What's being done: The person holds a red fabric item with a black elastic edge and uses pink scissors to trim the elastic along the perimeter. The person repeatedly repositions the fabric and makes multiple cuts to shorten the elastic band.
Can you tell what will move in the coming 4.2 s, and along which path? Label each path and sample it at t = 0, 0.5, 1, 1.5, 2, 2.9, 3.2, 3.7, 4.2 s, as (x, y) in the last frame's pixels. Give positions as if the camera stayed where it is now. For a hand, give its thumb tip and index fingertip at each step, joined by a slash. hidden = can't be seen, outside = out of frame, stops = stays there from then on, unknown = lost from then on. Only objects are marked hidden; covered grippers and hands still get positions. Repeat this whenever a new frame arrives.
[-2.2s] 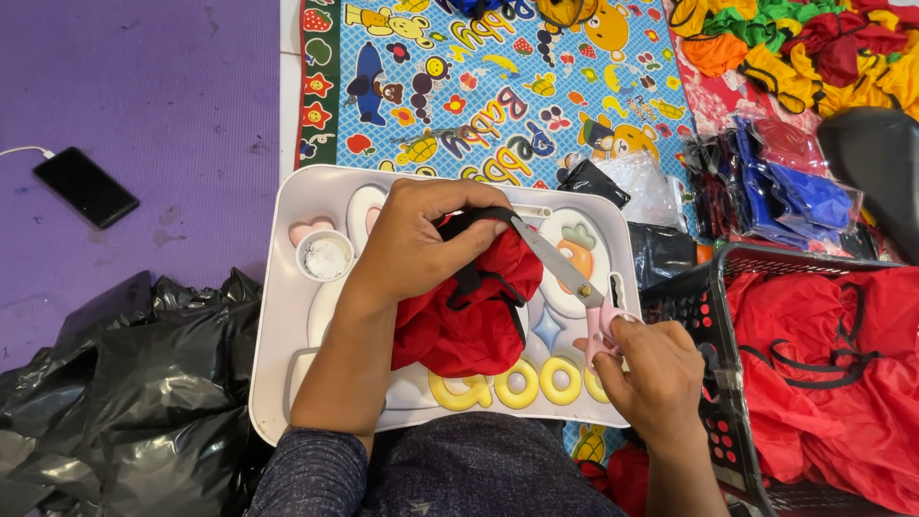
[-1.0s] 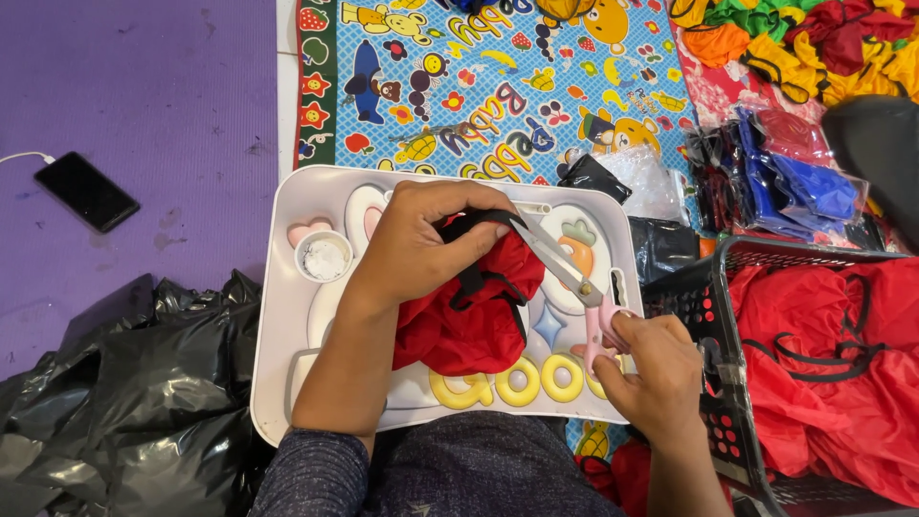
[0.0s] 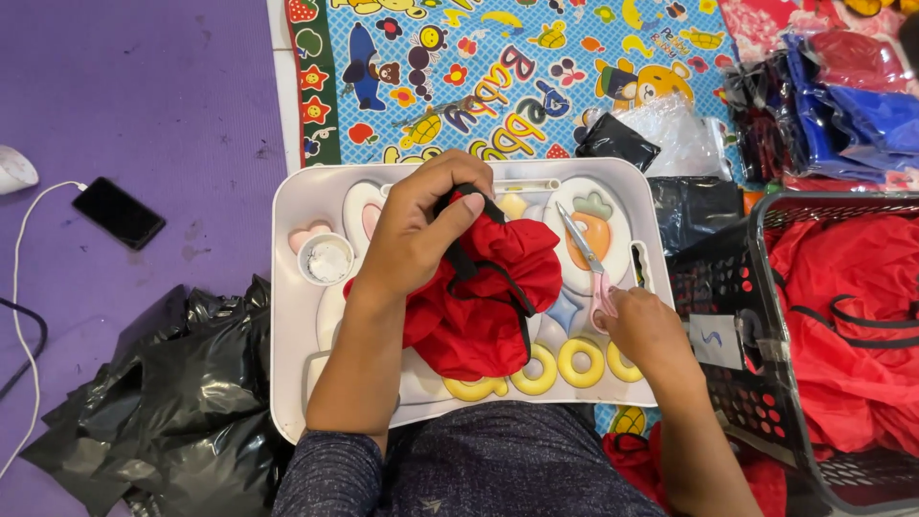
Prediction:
red fabric item with black elastic edge: (481, 297) (481, 295) (483, 281) (486, 266) (488, 260) (487, 249) (486, 256) (483, 271) (478, 280)
left hand: (480, 196)/(494, 200) (523, 211)/(525, 210) (513, 195)/(520, 201) (516, 185)/(514, 185) (509, 175)/(513, 175) (505, 177)/(510, 176) (513, 185)/(513, 176) (496, 190)/(489, 177) (492, 192)/(516, 189)
right hand: (606, 323)/(615, 303) (528, 215)/(532, 210) (545, 176)/(534, 193) (537, 166)/(531, 175) (526, 175)/(534, 180) (516, 194)/(523, 179) (511, 199)/(527, 186) (603, 255)/(616, 253) (600, 315)/(614, 294)

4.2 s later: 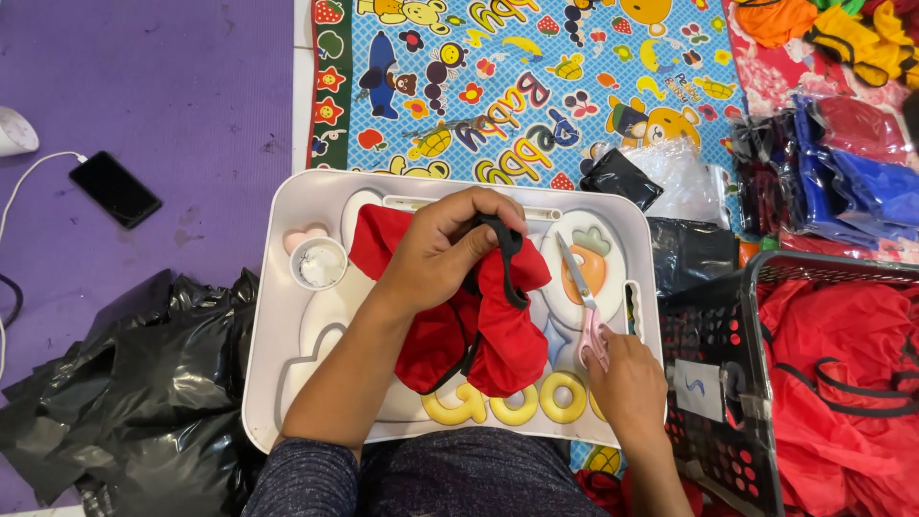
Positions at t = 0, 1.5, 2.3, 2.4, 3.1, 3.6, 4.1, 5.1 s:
red fabric item with black elastic edge: (471, 313) (453, 301) (457, 308) (456, 309) (455, 315) (457, 314) (456, 312) (441, 313)
pink-handled scissors: (587, 300) (572, 312) (577, 315) (578, 315) (572, 302) (585, 311) (589, 303) (590, 318)
left hand: (495, 228)/(519, 226) (492, 234)/(508, 236) (490, 236)/(508, 240) (490, 234)/(508, 238) (503, 244)/(510, 239) (495, 240)/(510, 241) (499, 242)/(515, 243) (486, 242)/(482, 249)
right hand: (588, 352)/(605, 332) (580, 358)/(588, 354) (554, 373)/(590, 364) (554, 375)/(594, 353) (582, 355)/(588, 350) (558, 370)/(596, 354) (583, 350)/(599, 347) (597, 364)/(615, 364)

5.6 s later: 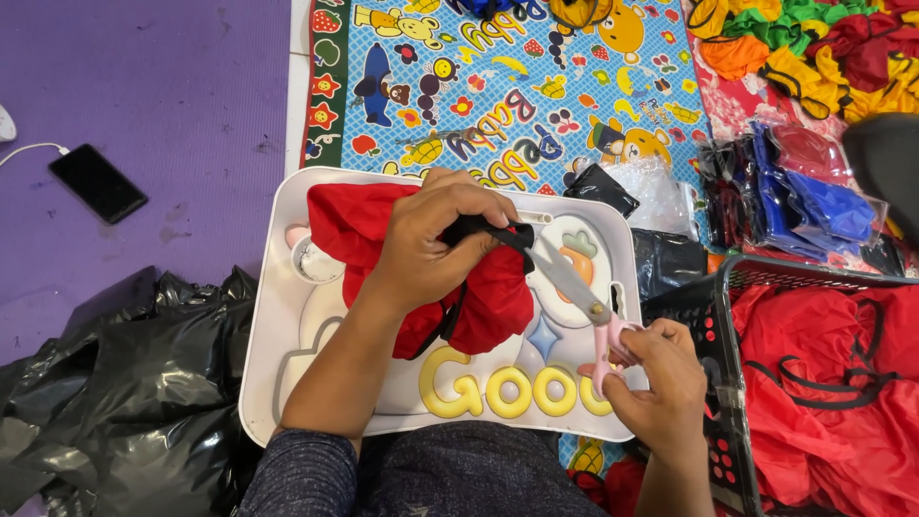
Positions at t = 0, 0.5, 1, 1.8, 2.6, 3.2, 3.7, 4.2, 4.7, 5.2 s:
red fabric item with black elastic edge: (459, 293) (449, 292) (448, 292) (457, 291) (466, 280) (469, 264) (480, 257) (493, 254) stops
pink-handled scissors: (596, 310) (591, 305) (598, 303) (588, 302) (613, 188) (581, 154) (589, 137) (584, 147) (599, 138) (603, 139)
left hand: (500, 226)/(498, 225) (496, 224)/(500, 229) (492, 224)/(495, 225) (491, 229)/(494, 221) (518, 239)/(523, 207) (511, 214)/(498, 201) (506, 212)/(527, 192) (515, 189)/(528, 204) (514, 190)/(513, 207) (517, 184)/(516, 183)
right hand: (584, 358)/(618, 345) (591, 355)/(620, 345) (601, 338)/(628, 349) (602, 345)/(612, 340) (546, 241)/(575, 228) (538, 229)/(554, 207) (542, 202)/(561, 184) (526, 217)/(553, 196) (558, 213)/(566, 197) (575, 224)/(575, 204)

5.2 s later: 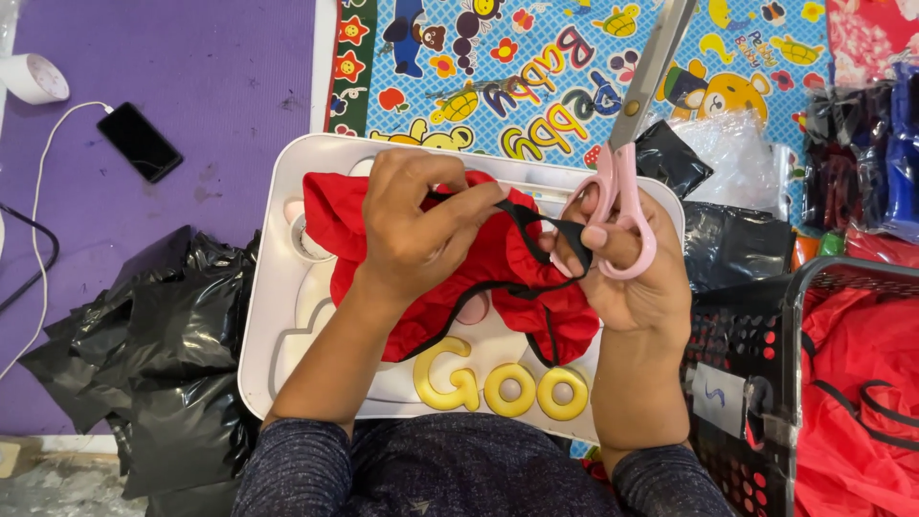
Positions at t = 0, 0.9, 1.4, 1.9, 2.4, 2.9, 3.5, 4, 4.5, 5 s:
red fabric item with black elastic edge: (459, 273) (450, 320) (454, 347) (446, 346) (438, 356) (439, 348) (437, 358) (424, 361) stops
pink-handled scissors: (626, 126) (538, 179) (567, 168) (553, 160) (531, 160) (523, 160) (576, 158) (566, 295) (566, 303) (566, 304)
left hand: (495, 191)/(494, 189) (490, 254)/(495, 260) (484, 266)/(491, 275) (472, 277)/(476, 265) (475, 276)/(482, 253) (472, 268)/(481, 257) (455, 260)/(456, 254) (454, 259)/(463, 246) (459, 275)/(472, 269) (454, 278)/(467, 272)
right hand: (578, 237)/(583, 209) (499, 259)/(533, 227) (507, 277)/(533, 239) (507, 254)/(529, 230) (501, 264)/(518, 236) (493, 261)/(509, 236) (516, 248)/(547, 222) (577, 364)/(596, 330) (605, 366)/(600, 340) (601, 360)/(598, 344)

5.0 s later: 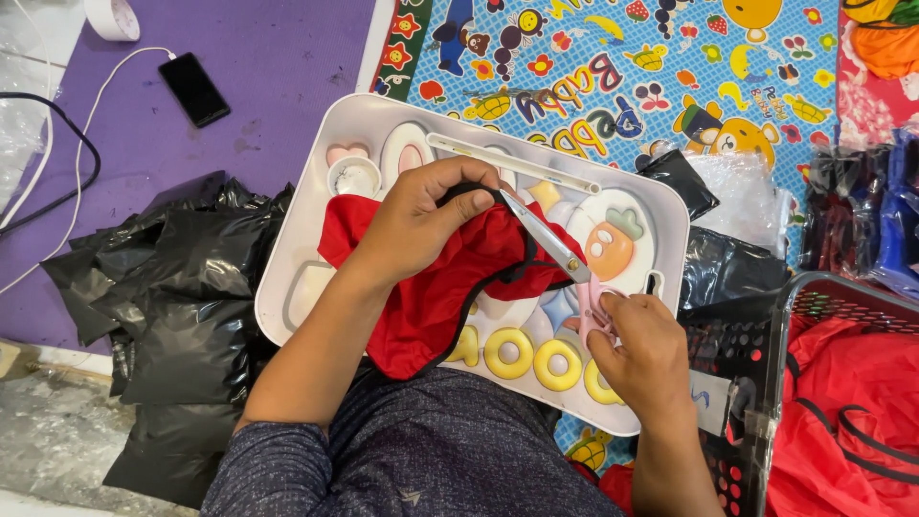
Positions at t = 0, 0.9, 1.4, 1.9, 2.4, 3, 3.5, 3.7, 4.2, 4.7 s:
pink-handled scissors: (574, 267) (581, 269) (580, 272) (577, 273) (583, 269) (573, 274) (580, 276) (568, 279) (573, 283) (590, 285)
left hand: (490, 192)/(502, 189) (487, 199)/(500, 201) (486, 202)/(500, 202) (489, 204)/(502, 204) (484, 208)/(498, 208) (485, 208)/(499, 205) (493, 204)/(505, 209) (492, 205)/(503, 204) (490, 211)/(499, 206) (490, 215)/(500, 210)
right hand: (600, 323)/(600, 305) (609, 324)/(609, 308) (604, 323)/(607, 307) (601, 324)/(604, 309) (605, 317)/(608, 303) (598, 328)/(598, 312) (574, 329)/(596, 310) (575, 332)/(588, 309) (596, 334)/(592, 315) (594, 333)/(605, 316)

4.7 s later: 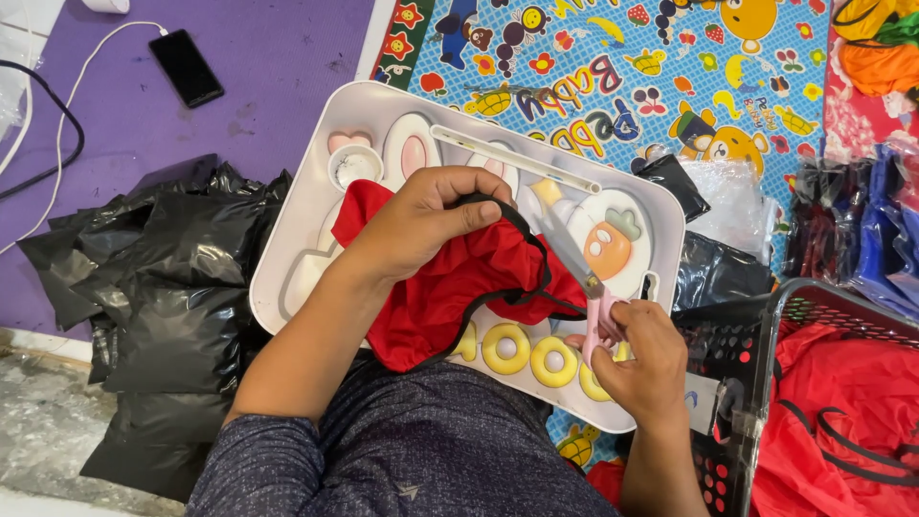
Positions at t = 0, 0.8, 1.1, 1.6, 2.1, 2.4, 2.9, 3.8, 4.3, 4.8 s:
red fabric item with black elastic edge: (457, 273) (453, 274) (452, 275) (448, 280) (454, 280) (461, 256) (461, 239) (458, 223) (468, 180) (466, 184)
pink-handled scissors: (592, 284) (587, 282) (588, 279) (594, 275) (602, 179) (612, 148) (669, 178) (710, 113) (794, 169) (751, 133)
left hand: (504, 211)/(514, 206) (498, 210)/(510, 210) (500, 212)/(512, 212) (492, 212)/(506, 206) (540, 226)/(549, 218) (484, 191)/(474, 184) (431, 193)/(402, 194) (347, 206)/(356, 193) (256, 160)/(279, 150) (306, 150)/(308, 134)
right hand: (594, 333)/(607, 315) (599, 329)/(612, 315) (601, 328)/(612, 312) (596, 313)/(626, 317) (545, 244)/(583, 219) (558, 184)/(590, 188) (600, 174)/(633, 184) (645, 168)/(676, 165) (724, 168)/(731, 192) (672, 156)/(690, 176)

